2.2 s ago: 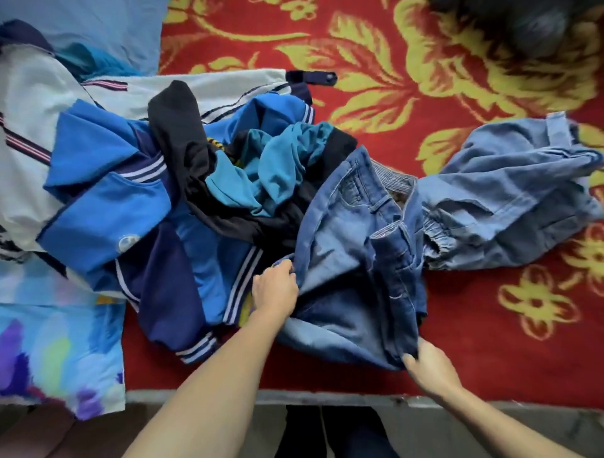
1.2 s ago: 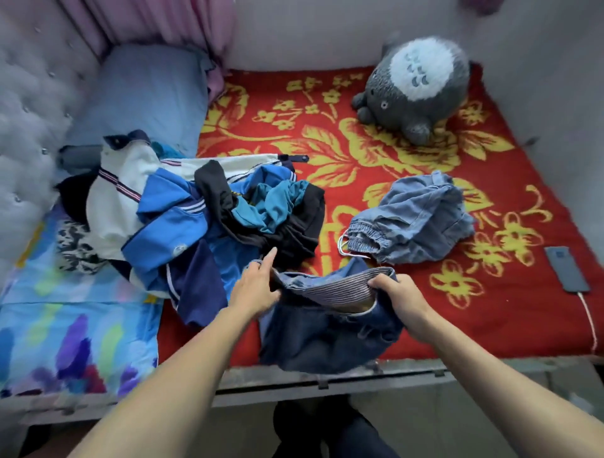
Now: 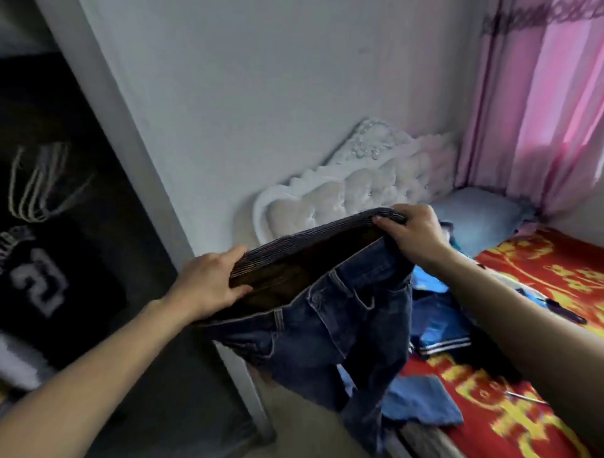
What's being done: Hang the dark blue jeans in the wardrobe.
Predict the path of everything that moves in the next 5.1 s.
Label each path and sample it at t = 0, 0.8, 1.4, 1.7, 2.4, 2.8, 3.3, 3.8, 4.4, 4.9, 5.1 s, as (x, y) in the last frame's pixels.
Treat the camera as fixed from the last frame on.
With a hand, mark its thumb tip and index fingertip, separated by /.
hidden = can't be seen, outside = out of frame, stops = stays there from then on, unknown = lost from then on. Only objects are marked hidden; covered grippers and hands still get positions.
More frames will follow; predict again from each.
dark blue jeans: (335, 326) outside outside outside outside outside outside outside outside outside outside
left hand: (255, 287)/(247, 260) outside outside outside outside outside outside outside outside outside outside
right hand: (374, 217)/(378, 228) (98, 265)/(97, 277) outside/(5, 141) (6, 150)/(28, 155) outside outside outside outside outside (19, 331)/(15, 327) (21, 296)/(15, 296)

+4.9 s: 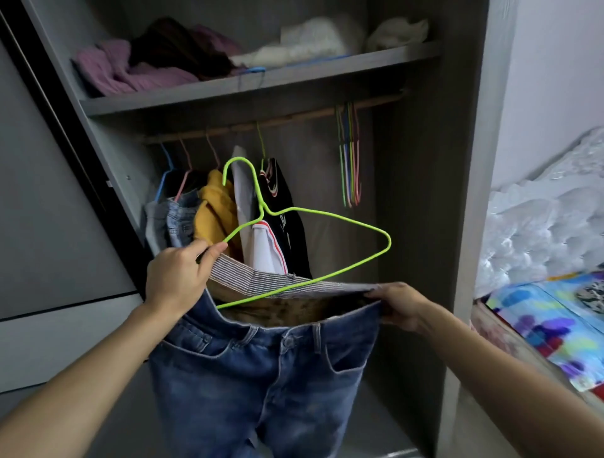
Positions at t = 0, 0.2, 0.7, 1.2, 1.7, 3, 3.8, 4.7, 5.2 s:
dark blue jeans: (269, 378) (281, 366) (306, 356) (309, 355) (288, 357) (284, 362) (307, 347) (363, 345) (337, 308)
lime green hanger: (283, 241) (281, 247) (294, 247) (286, 244) (263, 253) (251, 257) (304, 244) (345, 236) (324, 198)
left hand: (221, 243)/(205, 262) (219, 255)/(205, 271) (231, 260)/(212, 283) (241, 264)/(226, 279) (252, 243)/(228, 268) (256, 249)/(233, 276) (252, 257)/(235, 266) (272, 253)/(276, 250) (260, 245)/(261, 241)
right hand: (366, 300)/(364, 296) (370, 269)/(369, 268) (396, 253)/(382, 254) (396, 246)/(379, 220) (391, 245)/(365, 232) (349, 243)/(333, 243) (396, 229)/(405, 254) (419, 242)/(421, 253) (407, 219)/(397, 225)

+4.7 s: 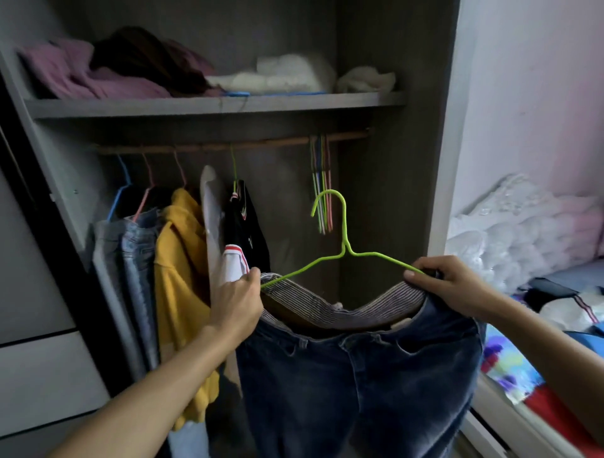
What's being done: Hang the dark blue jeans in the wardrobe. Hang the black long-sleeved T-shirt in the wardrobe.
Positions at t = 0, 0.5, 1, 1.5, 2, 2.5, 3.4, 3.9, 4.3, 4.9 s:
dark blue jeans: (359, 382) (336, 345) (275, 265) (262, 264) (264, 276) (264, 276) hidden hidden hidden hidden
lime green hanger: (344, 269) (325, 230) (250, 171) (243, 179) (234, 183) hidden hidden hidden hidden hidden
left hand: (252, 282)/(255, 279) (234, 273)/(234, 268) (208, 245)/(208, 229) (199, 231)/(198, 220) (230, 227)/(236, 227) (429, 306)/(427, 308) outside outside outside outside
right hand: (405, 274)/(406, 285) (395, 251)/(386, 257) (274, 178)/(274, 190) (251, 196)/(252, 204) (288, 222)/(287, 229) (514, 346)/(512, 350) outside outside outside outside

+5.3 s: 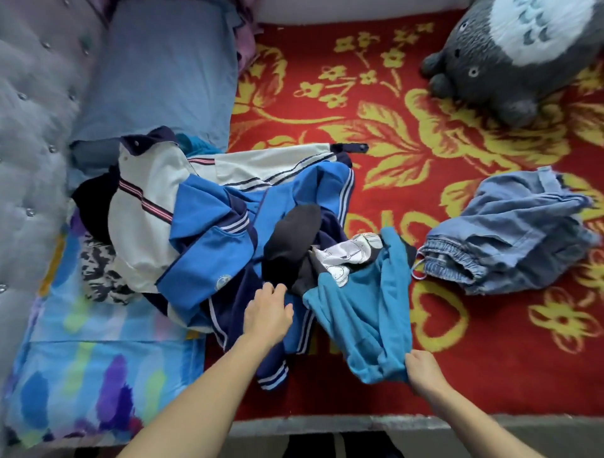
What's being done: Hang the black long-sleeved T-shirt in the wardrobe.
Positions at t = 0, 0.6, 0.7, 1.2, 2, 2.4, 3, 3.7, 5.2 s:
black long-sleeved T-shirt with teal sleeve: (344, 283) (329, 292) (314, 295) (319, 304) (272, 267) (241, 285) outside hidden hidden
left hand: (291, 299)/(283, 288) (253, 270)/(253, 276) (224, 287)/(228, 298) (248, 293)/(229, 292) (151, 213)/(152, 236) outside unknown
right hand: (405, 357)/(404, 373) (343, 288)/(348, 269) (325, 285)/(327, 262) (366, 266)/(367, 270) (330, 217)/(348, 231) (352, 144)/(346, 171) unknown

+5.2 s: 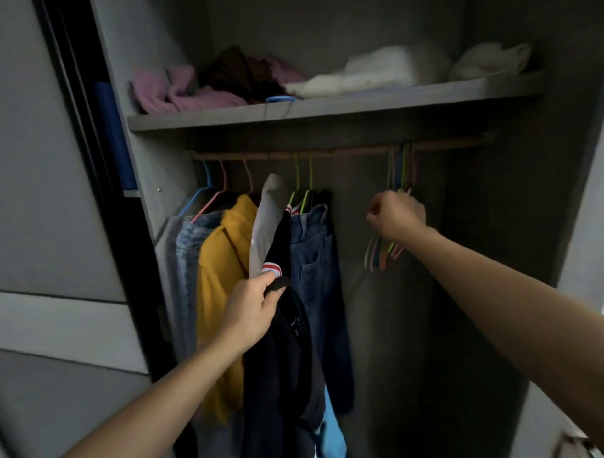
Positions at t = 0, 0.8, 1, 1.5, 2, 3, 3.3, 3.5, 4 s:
black long-sleeved T-shirt with teal sleeve: (288, 378) (274, 306) (272, 316) (272, 416) outside outside outside outside outside
pale green hanger: (379, 227) (381, 213) (368, 230) (407, 379) outside (266, 369) (268, 339) (246, 329) (221, 326)
left hand: (284, 283)/(285, 291) (287, 248)/(291, 253) (283, 249)/(288, 255) (271, 292)/(269, 296) (246, 313)/(242, 329) (230, 313)/(216, 318) (223, 300)/(199, 329) (199, 297)/(169, 330) (153, 336)/(148, 347)
right hand: (367, 213)/(371, 210) (385, 193)/(390, 189) (368, 209)/(374, 205) (395, 303)/(385, 315) (391, 391)/(382, 405) (288, 395)/(298, 396) (268, 402)/(305, 393) (283, 388)/(315, 397) (366, 376)/(357, 359)

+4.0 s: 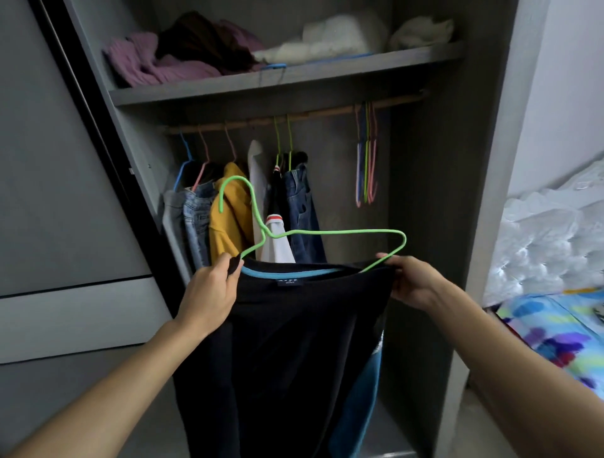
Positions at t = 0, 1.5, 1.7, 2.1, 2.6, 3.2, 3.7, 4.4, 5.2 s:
black long-sleeved T-shirt with teal sleeve: (288, 354) (237, 384) (228, 393) (239, 390) (295, 395) (304, 369) (322, 354) (316, 341) (313, 359)
pale green hanger: (288, 247) (256, 287) (256, 283) (258, 276) (264, 311) (290, 268) (328, 244) (310, 229) (334, 247)
left hand: (241, 263)/(231, 276) (238, 269)/(213, 293) (230, 266)/(207, 292) (235, 255)/(214, 281) (262, 300)/(241, 319) (278, 266)/(269, 271) (207, 290)/(216, 290) (259, 239)/(260, 246) (249, 257)/(249, 271)
right hand: (383, 266)/(375, 257) (347, 322)/(346, 326) (340, 309)/(339, 310) (335, 354)/(332, 357) (357, 301)/(351, 303) (335, 268)/(347, 268) (376, 249)/(373, 248) (417, 240)/(410, 240) (379, 264)/(372, 264)

